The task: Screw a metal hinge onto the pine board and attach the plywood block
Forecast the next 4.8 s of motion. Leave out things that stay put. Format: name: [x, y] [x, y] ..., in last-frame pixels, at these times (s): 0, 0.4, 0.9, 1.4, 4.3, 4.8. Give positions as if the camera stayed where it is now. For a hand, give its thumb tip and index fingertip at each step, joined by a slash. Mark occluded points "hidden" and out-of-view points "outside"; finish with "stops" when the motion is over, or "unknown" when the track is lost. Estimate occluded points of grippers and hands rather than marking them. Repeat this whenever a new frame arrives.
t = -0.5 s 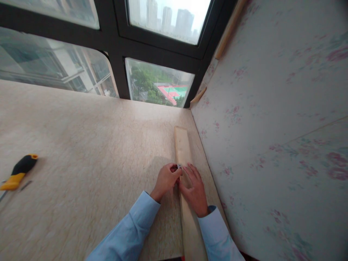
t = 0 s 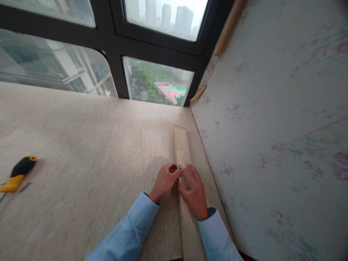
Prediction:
metal screw: [25, 187] [25, 187] [25, 187] [25, 187] [25, 187] [32, 195]
right hand: [180, 180]/[181, 168] [180, 181]/[181, 168] [179, 180]/[187, 165] [177, 181]/[186, 165] [31, 194]/[26, 192] [28, 192]/[36, 193]

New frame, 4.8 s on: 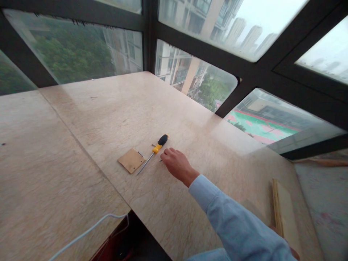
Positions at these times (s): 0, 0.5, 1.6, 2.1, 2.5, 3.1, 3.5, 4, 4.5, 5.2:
metal screw: [162, 160] [177, 175] [292, 231] [320, 251] [307, 247] [301, 243] [297, 242] stops
right hand: [165, 158]/[164, 161] [181, 174]/[180, 176] [303, 243]/[302, 240] [328, 251]/[318, 240] [313, 248]/[299, 236] [306, 246]/[294, 238] [303, 244]/[295, 239] [304, 243]/[298, 243] [304, 243]/[296, 240] [304, 246]/[293, 237]

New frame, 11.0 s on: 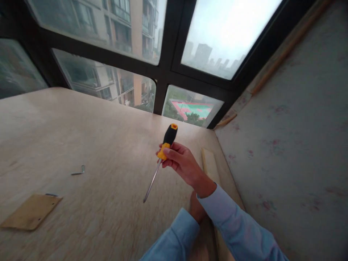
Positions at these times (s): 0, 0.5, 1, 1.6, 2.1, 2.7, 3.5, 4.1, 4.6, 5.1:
yellow and black screwdriver: [164, 152] [250, 176] [248, 183] [244, 183] [241, 182] [241, 183] [241, 184] [242, 184] [241, 184] [236, 185]
right hand: [164, 150]/[161, 149] [250, 177]/[251, 167] [247, 185]/[248, 174] [244, 186]/[244, 175] [239, 186]/[241, 176] [243, 187]/[243, 174] [241, 189]/[242, 175] [241, 188]/[240, 172] [238, 187]/[239, 170] [228, 188]/[229, 180]

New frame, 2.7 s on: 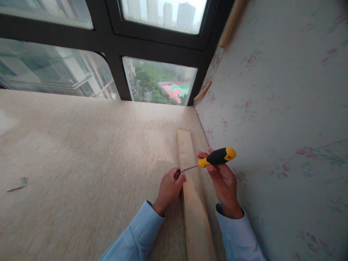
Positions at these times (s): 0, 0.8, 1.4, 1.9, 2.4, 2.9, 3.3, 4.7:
right hand: [207, 166]/[208, 152] [205, 169]/[208, 152] [203, 168]/[206, 150] [200, 168]/[204, 148] [192, 170]/[196, 160] [197, 170]/[203, 158] [204, 170]/[210, 147] [199, 168]/[202, 158]

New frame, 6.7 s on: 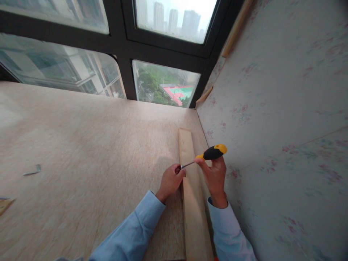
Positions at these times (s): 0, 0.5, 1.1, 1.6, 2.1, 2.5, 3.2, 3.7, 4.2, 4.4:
right hand: [195, 158]/[203, 152] [197, 160]/[201, 152] [200, 161]/[207, 150] [199, 162]/[199, 150] [203, 161]/[199, 150] [197, 161]/[204, 156] [195, 163]/[198, 156] [201, 161]/[199, 151] [200, 160]/[204, 154] [204, 160]/[203, 148]

